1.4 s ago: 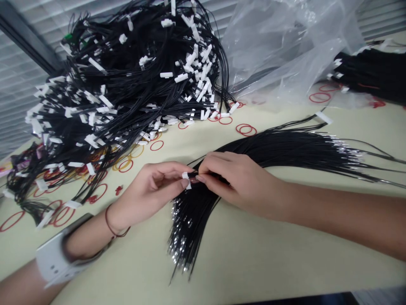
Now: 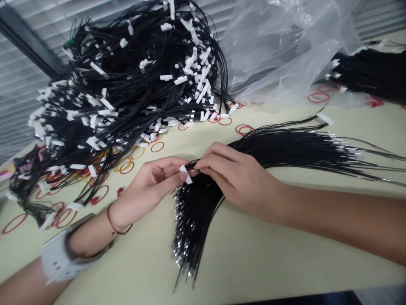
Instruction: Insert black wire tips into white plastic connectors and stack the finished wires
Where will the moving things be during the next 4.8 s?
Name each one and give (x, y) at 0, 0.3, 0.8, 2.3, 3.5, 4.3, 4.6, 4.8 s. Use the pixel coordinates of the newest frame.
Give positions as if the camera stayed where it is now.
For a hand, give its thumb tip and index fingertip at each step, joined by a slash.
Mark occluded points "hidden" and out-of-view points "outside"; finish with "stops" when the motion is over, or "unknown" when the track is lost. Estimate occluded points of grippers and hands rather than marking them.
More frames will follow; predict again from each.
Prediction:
left hand: (190, 172)/(196, 165) (190, 174)/(199, 168) (192, 177)/(200, 167) (193, 181)/(205, 166) (191, 173)/(200, 162) (192, 175)/(199, 166) (192, 174)/(198, 165) (193, 178)/(200, 167)
right hand: (210, 172)/(197, 175) (207, 168)/(199, 167) (210, 170)/(199, 167) (203, 179)/(195, 175) unknown

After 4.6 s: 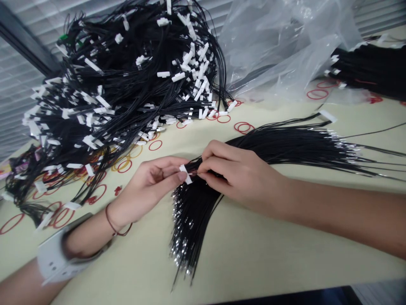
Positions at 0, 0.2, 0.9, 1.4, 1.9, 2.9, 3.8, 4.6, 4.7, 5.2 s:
white plastic connector with black wires: (186, 175) (188, 177) (180, 166) (180, 166) (179, 166) (186, 172) (188, 176) (191, 187) (191, 186) (189, 179)
left hand: (190, 172)/(196, 163) (191, 176)/(198, 165) (183, 162)/(185, 155) (183, 162)/(185, 157) (182, 162)/(183, 156) (190, 171)/(195, 162) (192, 175)/(199, 163) (193, 188)/(200, 178) (193, 186)/(200, 174) (192, 178)/(199, 168)
right hand: (204, 171)/(201, 175) (203, 173)/(200, 177) (231, 155)/(228, 159) (225, 159)/(227, 164) (230, 161)/(232, 169) (210, 167)/(205, 174) (206, 171)/(206, 179) (207, 179)/(202, 188) (207, 178)/(202, 187) (208, 176)/(202, 181)

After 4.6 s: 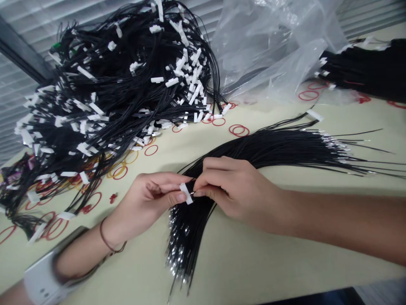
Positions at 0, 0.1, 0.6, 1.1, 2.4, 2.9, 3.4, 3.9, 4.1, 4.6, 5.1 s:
white plastic connector with black wires: (187, 193) (187, 192) (184, 185) (186, 190) (179, 177) (178, 176) (179, 177) (180, 177) (180, 177) (180, 179) (182, 182)
left hand: (189, 194)/(195, 184) (189, 192)/(195, 180) (187, 184)/(194, 173) (189, 193)/(196, 178) (183, 176)/(187, 167) (184, 176)/(188, 167) (184, 177)/(188, 167) (185, 178)/(188, 168) (185, 178)/(188, 167) (184, 180)/(190, 170) (186, 185)/(193, 173)
right hand: (203, 185)/(198, 194) (203, 183)/(198, 192) (203, 181)/(197, 186) (200, 188)/(196, 194) (204, 190)/(197, 194) (204, 179)/(204, 184) (208, 169)/(207, 175) (208, 173)/(209, 180) (208, 174)/(210, 181) (207, 175)/(210, 184) (200, 182)/(200, 187)

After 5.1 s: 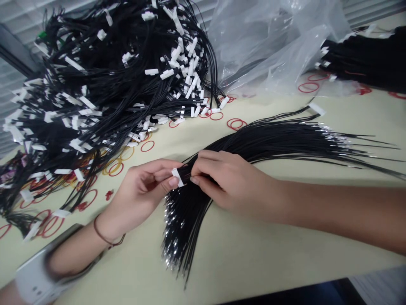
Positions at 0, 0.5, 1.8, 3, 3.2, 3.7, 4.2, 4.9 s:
white plastic connector with black wires: (178, 177) (174, 173) (169, 168) (169, 167) (169, 167) (177, 173) (171, 169) (174, 171)
bundle of black wires with metal tips: (251, 142) (251, 142) (247, 133) (254, 142) stops
left hand: (182, 180)/(189, 168) (171, 185)/(190, 176) (175, 166)/(175, 166) (175, 163)/(176, 166) (175, 164)/(175, 163) (178, 178)/(183, 158) (173, 171)/(181, 156) (176, 173)/(184, 158)
right hand: (196, 178)/(196, 182) (199, 167)/(201, 174) (214, 172)/(215, 179) (243, 252)/(222, 224) (232, 204)/(241, 216) (215, 193)/(203, 200) (201, 177)/(192, 183) (198, 167)/(200, 173)

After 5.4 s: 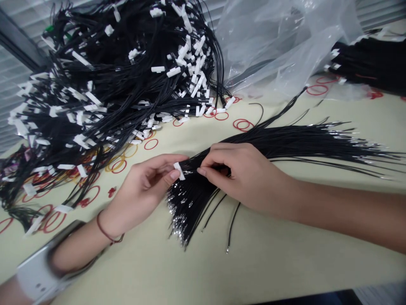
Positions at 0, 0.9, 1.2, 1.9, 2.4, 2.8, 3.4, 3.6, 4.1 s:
white plastic connector with black wires: (180, 171) (180, 172) (181, 173) (183, 174) (185, 175) (186, 177) (174, 165) (175, 166) (177, 168)
left hand: (182, 172)/(190, 159) (183, 174)/(192, 159) (185, 174)/(193, 160) (187, 176)/(195, 160) (189, 178)/(196, 162) (189, 181)/(198, 166) (179, 164)/(183, 154) (179, 166)/(183, 156) (182, 168)/(188, 157)
right hand: (204, 169)/(205, 176) (204, 170)/(203, 177) (203, 170)/(203, 178) (201, 172)/(200, 180) (198, 171)/(199, 179) (198, 175)/(200, 182) (211, 188)/(208, 195) (218, 176)/(215, 186) (207, 169)/(207, 175)

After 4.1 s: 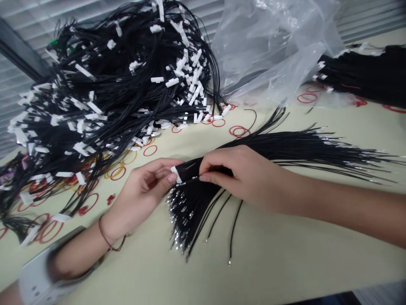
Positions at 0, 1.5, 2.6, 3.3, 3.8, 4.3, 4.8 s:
white plastic connector with black wires: (176, 175) (177, 175) (177, 176) (179, 178) (180, 179) (180, 180) (182, 182)
single black wire with metal tip: (200, 176) (206, 166) (204, 169) (202, 171) (204, 175) (202, 174) (200, 177)
left hand: (181, 175)/(187, 164) (181, 176)/(186, 165) (180, 177)/(186, 165) (182, 179)/(191, 166) (182, 181)/(190, 168) (184, 182)/(191, 170) (185, 183)/(192, 170)
right hand: (205, 176)/(206, 182) (211, 166)/(212, 174) (212, 168)/(211, 176) (211, 170)/(210, 178) (212, 173)/(213, 182) (210, 172)/(211, 181) (209, 174)/(209, 182)

